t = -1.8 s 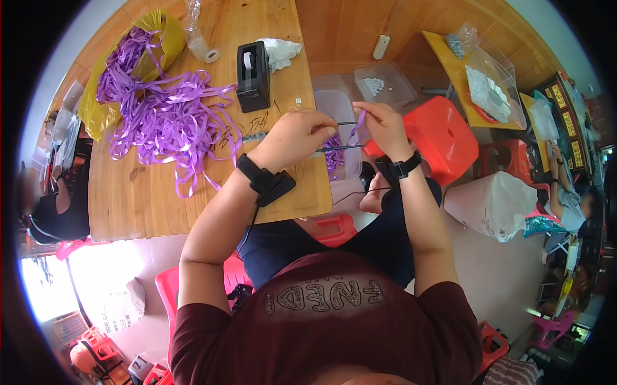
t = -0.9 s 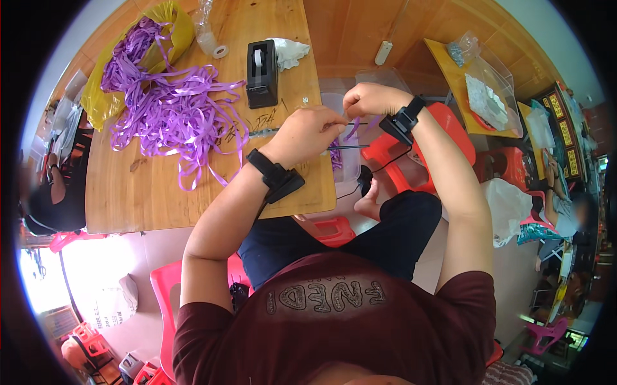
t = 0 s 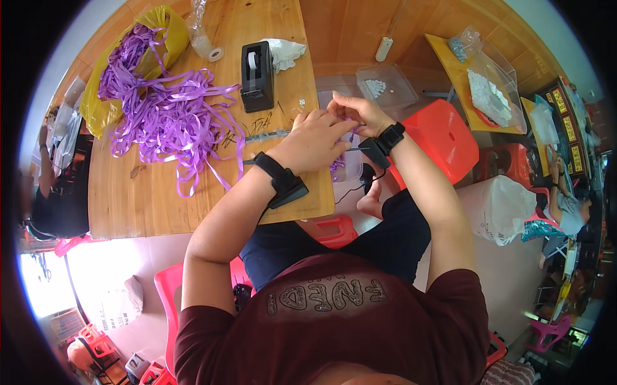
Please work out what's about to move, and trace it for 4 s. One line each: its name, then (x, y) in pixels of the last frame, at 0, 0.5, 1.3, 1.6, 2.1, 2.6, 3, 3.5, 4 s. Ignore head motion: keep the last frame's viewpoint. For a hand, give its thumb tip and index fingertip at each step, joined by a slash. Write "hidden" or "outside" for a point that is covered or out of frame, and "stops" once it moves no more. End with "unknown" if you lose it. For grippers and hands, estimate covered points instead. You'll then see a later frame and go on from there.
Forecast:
purple satin ribbon: (355, 129) (345, 130) (335, 173) (332, 179) (331, 182) (331, 180) (331, 176) (341, 184) (341, 202)
left hand: (343, 147)/(351, 127) (338, 147)/(342, 125) (332, 145)/(332, 127) (333, 236)/(329, 226) (327, 246)/(324, 239) (331, 222)/(329, 215) (336, 233)/(325, 229) (354, 244)/(340, 236) (351, 253)/(343, 254)
right hand: (336, 94)/(331, 115) (337, 133)/(326, 125) (323, 214)/(324, 221) (323, 227)/(323, 230) (325, 211)/(327, 218) (322, 241)/(335, 239) (334, 220)/(337, 218) (333, 162)/(332, 164) (334, 159)/(330, 151)

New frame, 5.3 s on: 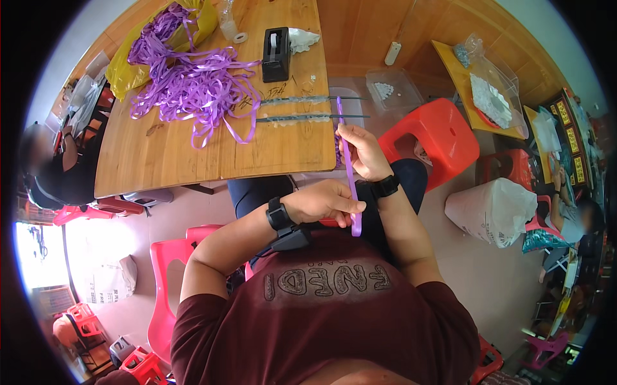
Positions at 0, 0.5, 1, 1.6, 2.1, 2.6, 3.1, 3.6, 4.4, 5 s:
purple satin ribbon: (348, 166) (350, 167) (350, 157) (340, 78) (336, 90) (340, 116) (341, 117) (342, 134) (343, 119) (340, 127)
left hand: (363, 206)/(362, 215) (364, 216)/(368, 229) (358, 217)/(371, 228) (324, 59)/(328, 49) (339, 98)/(336, 98) stops
right hand: (343, 126)/(340, 134) (340, 125)/(345, 137) (352, 143)/(350, 136) (344, 59)/(337, 55) (336, 74)/(335, 75) (343, 112)/(339, 117) (332, 139)/(335, 145) (341, 165)/(342, 157) (354, 141)/(347, 145) (342, 165)/(345, 174)

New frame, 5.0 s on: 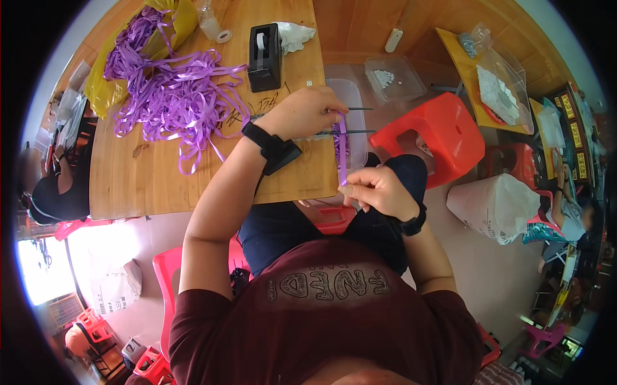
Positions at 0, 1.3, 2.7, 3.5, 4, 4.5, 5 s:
purple satin ribbon: (342, 144) (337, 116) (341, 122) (344, 122) (340, 125) hidden hidden
piece of clear tape: hidden hidden hidden hidden (262, 49) (260, 61) (269, 89)
left hand: (335, 118)/(344, 110) (340, 101)/(334, 100) (342, 131)/(342, 132) (345, 133)/(341, 152) (342, 138)/(340, 153) (350, 136)/(342, 155) (350, 141)/(345, 158)
right hand: (345, 189)/(348, 198) (392, 105)/(386, 97) (344, 136)/(340, 145) (265, 50)/(272, 55) (264, 52)/(269, 54) (262, 65)/(270, 72) (269, 92)/(276, 95)

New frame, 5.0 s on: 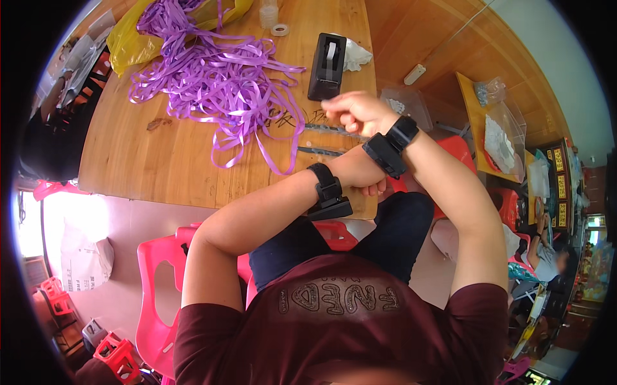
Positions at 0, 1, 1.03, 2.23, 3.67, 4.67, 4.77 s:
piece of clear tape: (323, 101) (382, 146) (382, 146) hidden hidden hidden hidden
left hand: (387, 170)/(380, 185) (385, 176)/(381, 162) (385, 176)/(381, 162) (383, 174)/(379, 162) (385, 174)/(383, 167) (383, 174)/(381, 164) (382, 174)/(380, 163)
right hand: (323, 104)/(328, 109) (386, 148)/(396, 144) (386, 148)/(396, 143) (413, 145)/(406, 144) (403, 134)/(377, 143) (388, 147)/(381, 148) (388, 145)/(379, 145)

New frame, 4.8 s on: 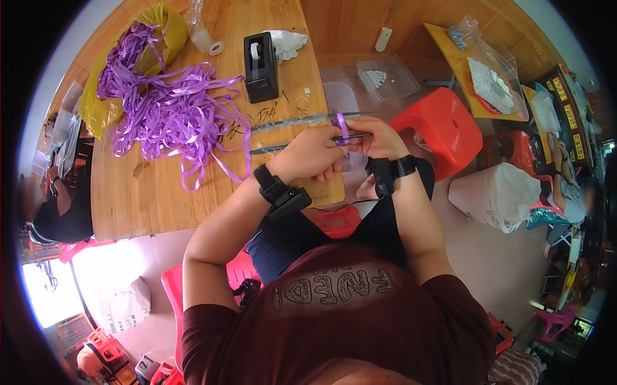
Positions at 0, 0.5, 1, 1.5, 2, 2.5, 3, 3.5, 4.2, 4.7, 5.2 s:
purple satin ribbon: (342, 128) (343, 129) (386, 133) hidden hidden hidden hidden hidden hidden hidden hidden
purple satin ribbon: hidden hidden hidden (244, 159) (319, 183) (345, 190) (355, 173) (390, 156) (393, 159) (389, 139) (389, 142)
left hand: (345, 152)/(346, 140) (348, 150)/(346, 141) (341, 138)/(342, 126) (242, 145)/(238, 144) (364, 264)/(364, 256) (254, 151)/(258, 136) (146, 134)/(150, 117) (373, 194)/(375, 173) (396, 163)/(390, 158) (392, 128)/(391, 136) (388, 121)/(389, 133)
right hand: (351, 119)/(342, 122) (347, 116)/(332, 123) (391, 113)/(383, 119) (376, 122)/(378, 109) (307, 173)/(296, 154) (359, 134)/(348, 132) (391, 128)/(380, 127) (396, 145)/(390, 135) (406, 143)/(407, 124) (404, 145)/(398, 137) (397, 139)/(391, 134)

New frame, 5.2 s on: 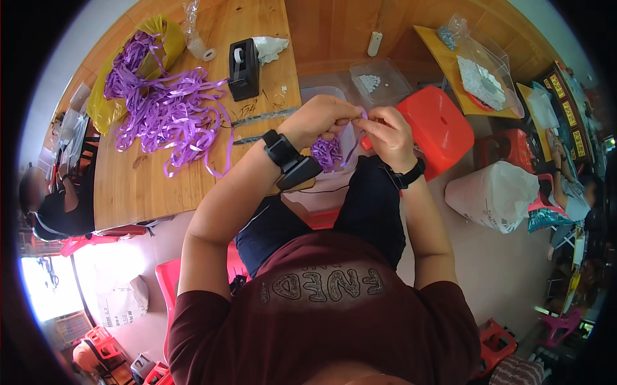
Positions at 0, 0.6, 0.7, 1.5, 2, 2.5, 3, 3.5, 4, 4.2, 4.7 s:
purple satin ribbon: (357, 130) (341, 110) (337, 110) (321, 152) (317, 151) (326, 151) (326, 153) (325, 154) (326, 153) (326, 151) (322, 143)
left hand: (355, 110)/(357, 121) (316, 105)/(315, 103) (313, 104)/(313, 102) (312, 115)/(319, 103) (331, 213)/(334, 205) (328, 191)/(323, 190) (324, 194)/(322, 191) (329, 183)/(331, 182) (327, 188)/(323, 188) (329, 172)/(324, 173) (329, 181)/(325, 180)
right hand: (366, 128)/(356, 122) (348, 97)/(340, 90) (341, 98)/(334, 91) (318, 178)/(320, 186) (322, 201)/(324, 205) (328, 189)/(328, 195) (325, 198)/(331, 202) (319, 207)/(329, 210) (320, 207)/(328, 210) (323, 205)/(330, 206) (320, 132)/(316, 127)

